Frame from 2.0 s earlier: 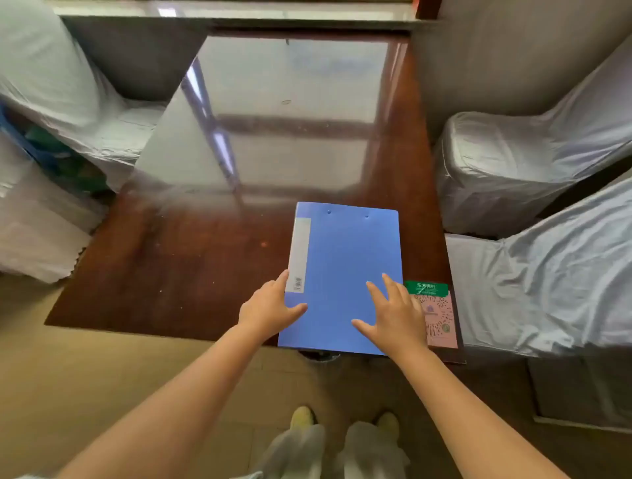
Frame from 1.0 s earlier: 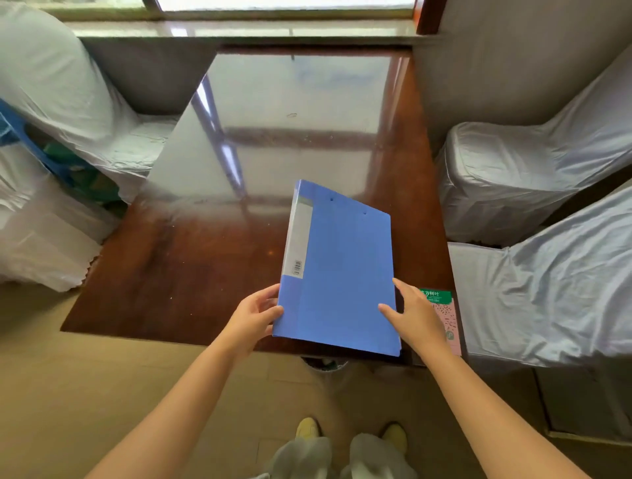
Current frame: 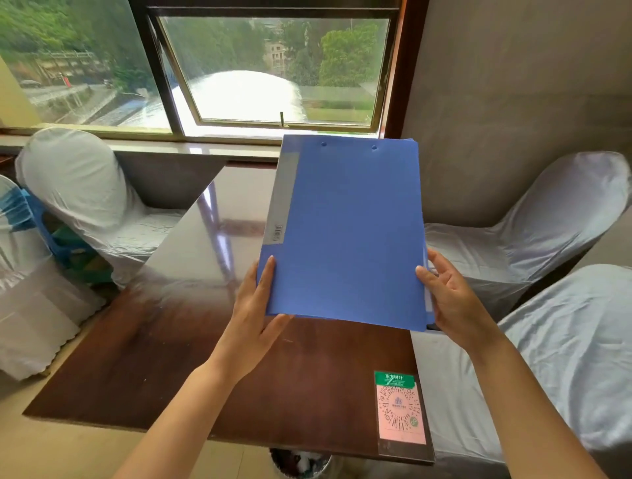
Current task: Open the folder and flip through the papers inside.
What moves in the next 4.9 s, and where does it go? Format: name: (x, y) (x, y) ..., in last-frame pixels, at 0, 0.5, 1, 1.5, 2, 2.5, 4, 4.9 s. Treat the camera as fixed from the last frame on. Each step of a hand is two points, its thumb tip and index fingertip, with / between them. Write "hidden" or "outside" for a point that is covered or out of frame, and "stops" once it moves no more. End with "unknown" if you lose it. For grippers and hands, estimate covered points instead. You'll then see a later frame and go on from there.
blue folder: (347, 230) (299, 215) (287, 227) (273, 226) (277, 236) (288, 235) (285, 231) (287, 240)
clipped paper menu sheets: hidden (371, 223) (375, 229) (364, 230) (364, 236) (376, 238) (313, 224) (316, 236)
left hand: (295, 309)/(272, 256) (260, 265)/(262, 254) (269, 301)/(277, 289) (257, 310)/(253, 294) (265, 318)/(262, 302) (287, 323)/(286, 301) (266, 318)/(264, 294) (274, 328)/(274, 300)
right hand: (415, 269)/(406, 246) (434, 272)/(434, 237) (435, 273)/(438, 237) (437, 280)/(430, 251) (400, 284)/(437, 235) (304, 265)/(312, 216) (429, 276)/(431, 267) (280, 292)/(284, 247)

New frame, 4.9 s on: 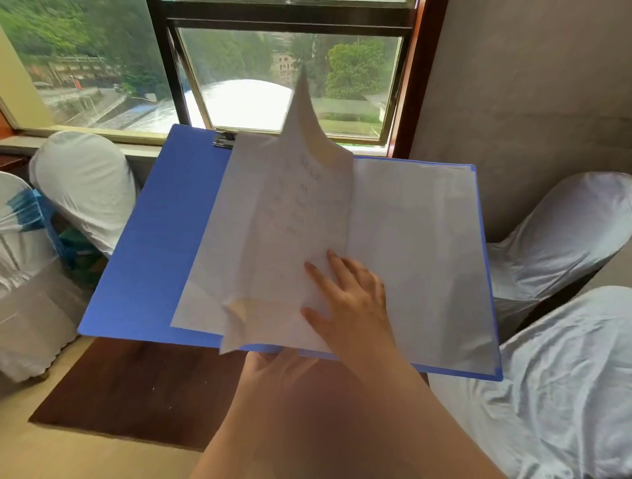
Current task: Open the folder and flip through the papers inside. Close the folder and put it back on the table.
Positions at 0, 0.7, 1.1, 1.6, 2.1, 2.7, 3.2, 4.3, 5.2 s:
blue folder: (311, 255) (306, 254) (313, 253) (302, 250) (299, 251) (312, 260) (311, 270) (292, 261) (351, 293)
clipped paper menu sheets: (341, 252) (334, 252) (337, 251) (330, 249) (334, 252) (345, 260) (345, 268) (317, 263) hidden
left hand: (297, 344)/(296, 315) (287, 341)/(286, 311) (287, 342)/(288, 314) (280, 340)/(275, 306) (284, 342)/(278, 308) (295, 354)/(287, 314) (300, 365)/(295, 324) (266, 360)/(271, 331) (264, 345)/(279, 343)
right hand: (303, 308)/(309, 262) (463, 329)/(468, 271) (469, 322)/(467, 309) (459, 306)/(464, 302) (401, 285)/(404, 245) (313, 305)/(319, 261) (309, 324)/(312, 280) (451, 328)/(450, 288) (450, 315)/(418, 297)

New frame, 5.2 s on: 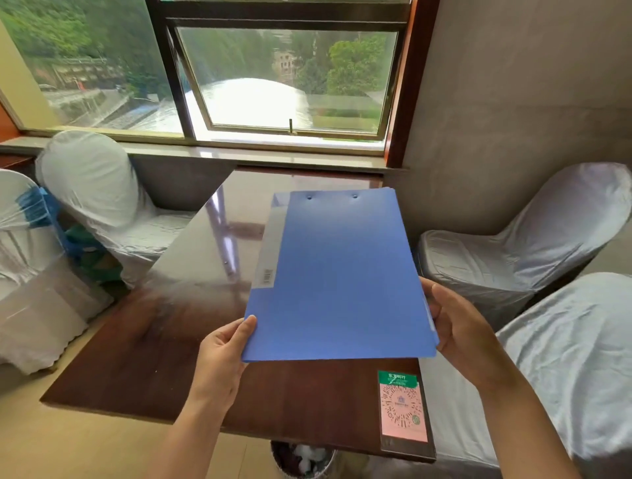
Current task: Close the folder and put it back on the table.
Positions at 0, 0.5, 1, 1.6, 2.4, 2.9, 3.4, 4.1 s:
blue folder: (338, 275) (326, 284) (315, 357) (314, 356) (323, 359) stops
left hand: (254, 320)/(269, 319) (251, 334)/(259, 330) (257, 395)/(267, 390) (276, 444)/(285, 395) (274, 451)/(291, 416) stops
right hand: (425, 290)/(398, 275) (393, 331)/(392, 320) (370, 396)/(371, 390) (339, 437)/(346, 394) (359, 460)/(360, 423) (359, 458)/(362, 421) (362, 459)/(362, 423) (361, 453)/(360, 415)

